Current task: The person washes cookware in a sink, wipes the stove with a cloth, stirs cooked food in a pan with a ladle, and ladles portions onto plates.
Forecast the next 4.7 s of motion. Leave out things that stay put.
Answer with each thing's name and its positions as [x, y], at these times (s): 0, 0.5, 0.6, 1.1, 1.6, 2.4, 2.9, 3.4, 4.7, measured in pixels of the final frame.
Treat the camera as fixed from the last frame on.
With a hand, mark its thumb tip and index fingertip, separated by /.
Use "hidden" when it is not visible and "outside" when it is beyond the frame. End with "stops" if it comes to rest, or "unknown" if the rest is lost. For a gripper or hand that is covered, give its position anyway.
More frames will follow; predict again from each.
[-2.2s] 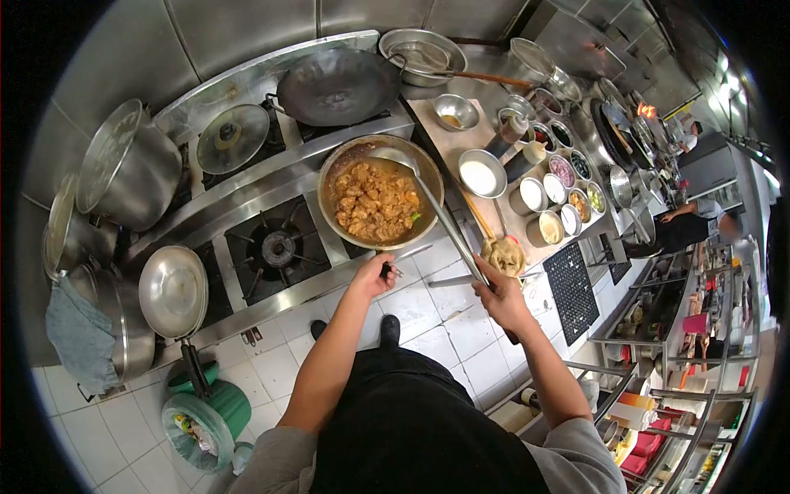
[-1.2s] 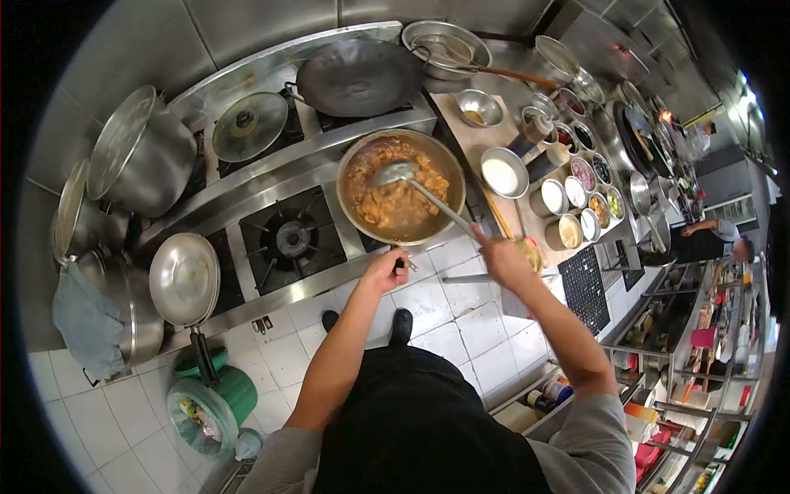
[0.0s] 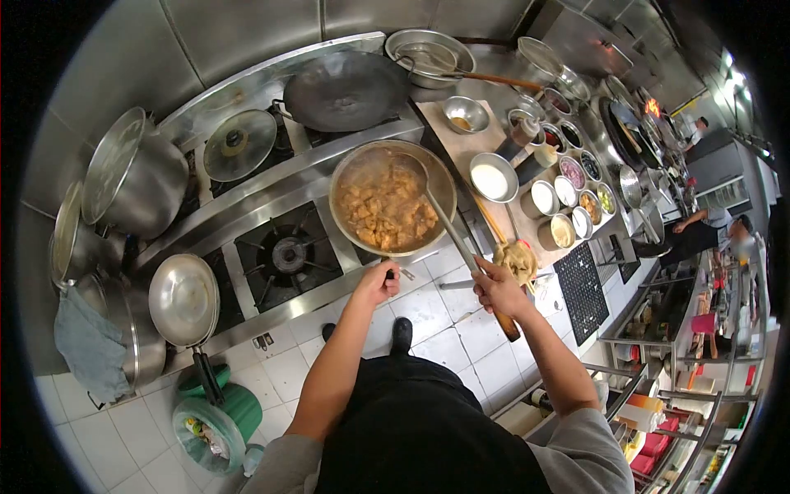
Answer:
long steel ladle with wooden handle: [452, 232] [454, 261] [444, 271] [442, 258] [462, 244] [454, 207] [465, 215] [431, 200] [455, 225]
right hand: [474, 275]/[471, 258] [489, 317]/[487, 292] [478, 317]/[476, 291] [477, 300]/[474, 275] [503, 282]/[498, 260] [463, 243]/[466, 223] [479, 248]/[482, 227] [457, 237]/[450, 207] [475, 254]/[475, 234]

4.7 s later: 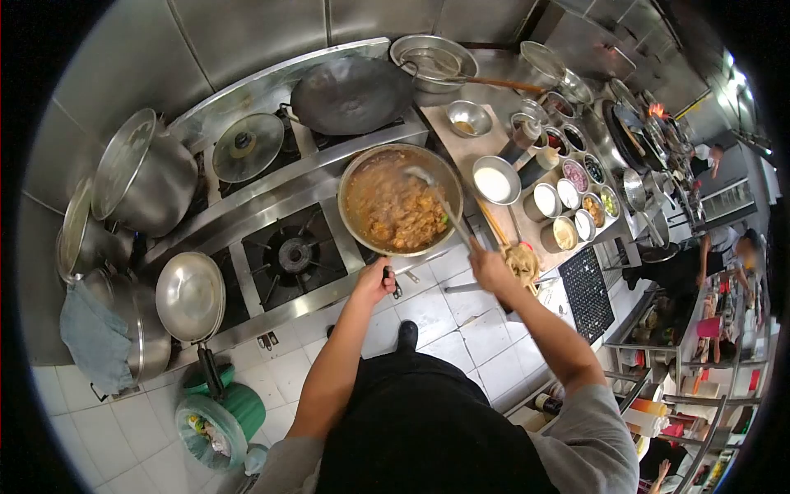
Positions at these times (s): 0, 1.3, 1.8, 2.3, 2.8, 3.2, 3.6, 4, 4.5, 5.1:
long steel ladle with wooden handle: [457, 226] [478, 231] [483, 256] [318, 409] outside outside outside outside outside outside
left hand: [389, 258]/[388, 266] [324, 276]/[312, 265] [382, 238]/[389, 195] outside unknown
right hand: [476, 255]/[477, 235] [498, 275]/[497, 255] [517, 292]/[503, 278] [384, 418]/[377, 416] outside outside outside outside outside outside

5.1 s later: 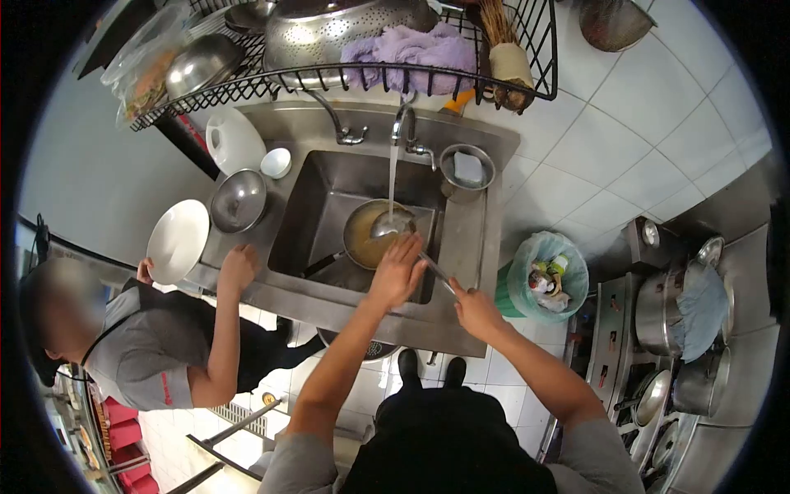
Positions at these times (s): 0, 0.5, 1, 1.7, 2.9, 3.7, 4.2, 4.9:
long steel ladle with wooden handle: [432, 266] [432, 274] [425, 289] [433, 287] [437, 279] [434, 280] [468, 328] [505, 492]
chrome faucet handle: [425, 152] [425, 152] [425, 152] [425, 152] [425, 152] [425, 152] [415, 124] hidden
left hand: [421, 263]/[418, 243] [388, 203]/[392, 213] [385, 224]/[381, 223] [395, 222]/[388, 226] [389, 222]/[386, 222] [416, 198]/[415, 206] [435, 118]/[428, 138] [560, 355]/[564, 344]
right hand: [457, 305]/[453, 278] [465, 323]/[463, 294] [450, 311]/[450, 320] [455, 306]/[439, 305] [451, 314]/[445, 304] [445, 333]/[448, 308] [486, 372]/[489, 348] outside/[488, 491]

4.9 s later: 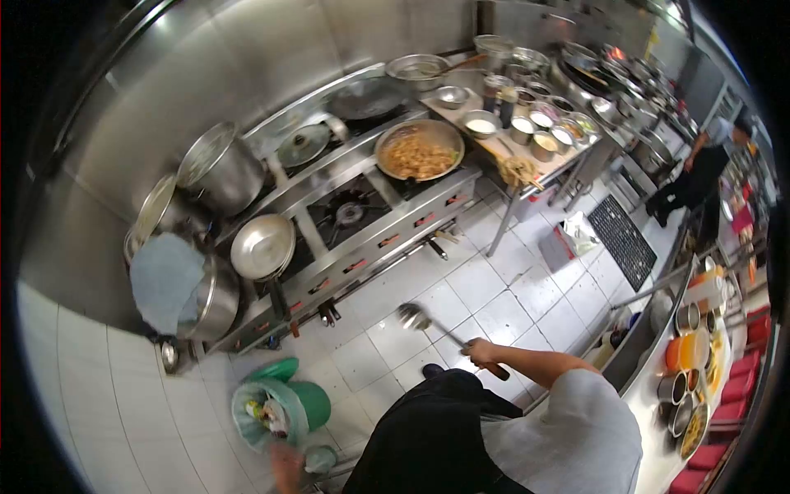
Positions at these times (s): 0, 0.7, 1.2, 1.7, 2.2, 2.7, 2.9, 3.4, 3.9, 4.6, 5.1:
long steel ladle with wooden handle: [449, 336] [511, 348] [467, 364] [533, 389] [602, 351] [601, 304] [601, 303] [594, 316] [566, 337] [545, 334] [547, 331]
left hand: [290, 454]/[282, 444] [386, 302]/[380, 288] [449, 255]/[444, 253] [449, 294]/[445, 286] [596, 348]/[587, 358] [602, 310]/[599, 308] [604, 311]/[601, 307] [590, 326]/[587, 324] [567, 345]/[564, 342] [549, 344]/[545, 338] [553, 339]/[548, 335]
right hand: [468, 362]/[460, 355] [506, 368]/[506, 372] [453, 387]/[446, 384] [497, 408]/[500, 396] [575, 373]/[572, 368] [659, 415]/[664, 412] [659, 409]/[657, 410] [468, 439]/[470, 438] [418, 460]/[421, 462] [605, 477]/[600, 474] [610, 476]/[603, 472]

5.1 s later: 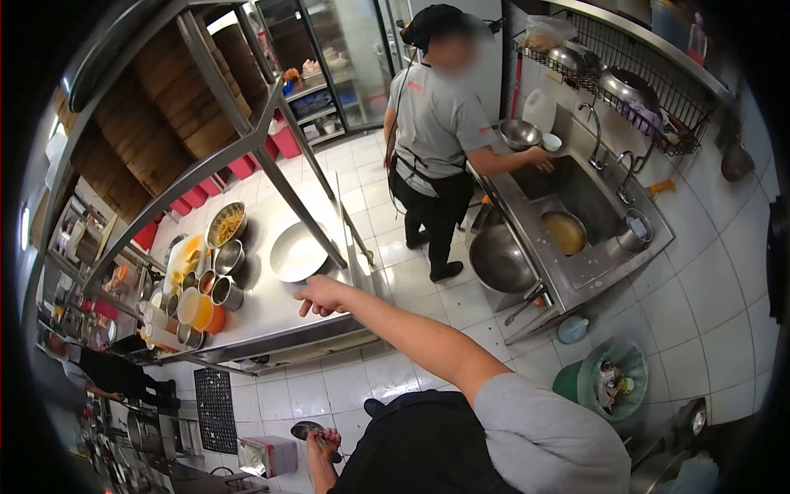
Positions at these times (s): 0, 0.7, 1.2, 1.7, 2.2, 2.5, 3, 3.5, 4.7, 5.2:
long steel ladle with wooden handle: [320, 440] [322, 447] [322, 447] [326, 449] [326, 471] [323, 470] [376, 410] [365, 441] [360, 417] [347, 474]
left hand: [316, 430]/[319, 435] [318, 438]/[322, 441] [320, 439]/[324, 442] [321, 441]/[325, 443] [321, 454]/[324, 447] [334, 466]/[348, 458] outside outside outside outside
right hand: [297, 298]/[304, 301] [289, 292]/[297, 304] [286, 294]/[293, 304] [272, 320]/[273, 326] [320, 472]/[308, 457] [350, 455]/[351, 456] [383, 404]/[387, 403] [377, 435]/[382, 434] [365, 409]/[370, 408] [354, 459]/[358, 457]

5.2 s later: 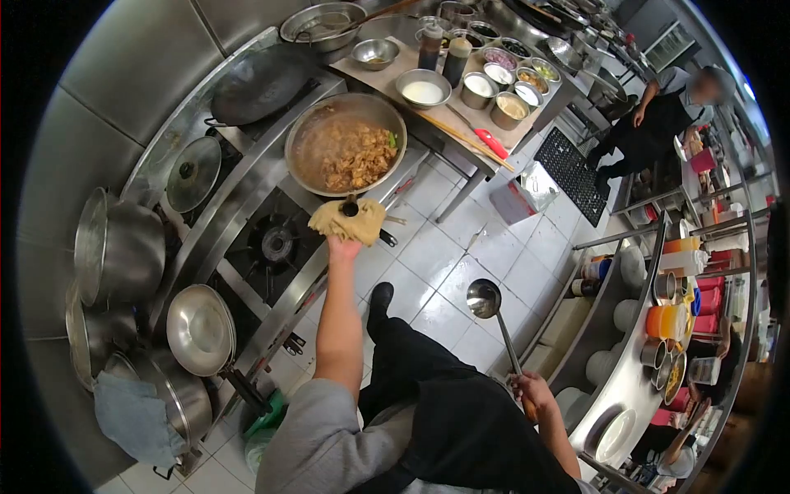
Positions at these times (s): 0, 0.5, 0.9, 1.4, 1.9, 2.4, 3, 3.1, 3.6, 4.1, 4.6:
long steel ladle with wooden handle: [507, 346] [500, 263] [408, 130] [404, 158] [549, 335] [514, 431] [521, 443] [526, 441] [533, 344] [417, 163] [408, 152]
frying pan of meat in sauce: [346, 144] [338, 134] [328, 125] [651, 325] stops
yellow cloth: [347, 221] [359, 216] [358, 213] [336, 274] [459, 147] [482, 141] stops
large white plate: [617, 433] [617, 433] [617, 433] [617, 433] [617, 433] [617, 433] [616, 422] [611, 402] [384, 307] [278, 303] [274, 311]
left hand: [328, 213]/[347, 201] [342, 192]/[356, 190] [342, 186]/[355, 187] [328, 256]/[342, 260] [480, 135]/[466, 136] [621, 385]/[606, 386] [611, 405]/[610, 401] [601, 382]/[600, 378] [328, 335]/[332, 309] [258, 343]/[259, 326] [260, 352]/[260, 341]
right hand: [516, 378]/[510, 375] [512, 336]/[507, 326] [434, 171]/[441, 147] [418, 206]/[426, 189] [513, 386]/[522, 372] [486, 452]/[486, 444] [495, 475]/[489, 472] [506, 474]/[499, 472] [546, 391]/[541, 376] [456, 218]/[454, 185] [450, 191]/[441, 165]

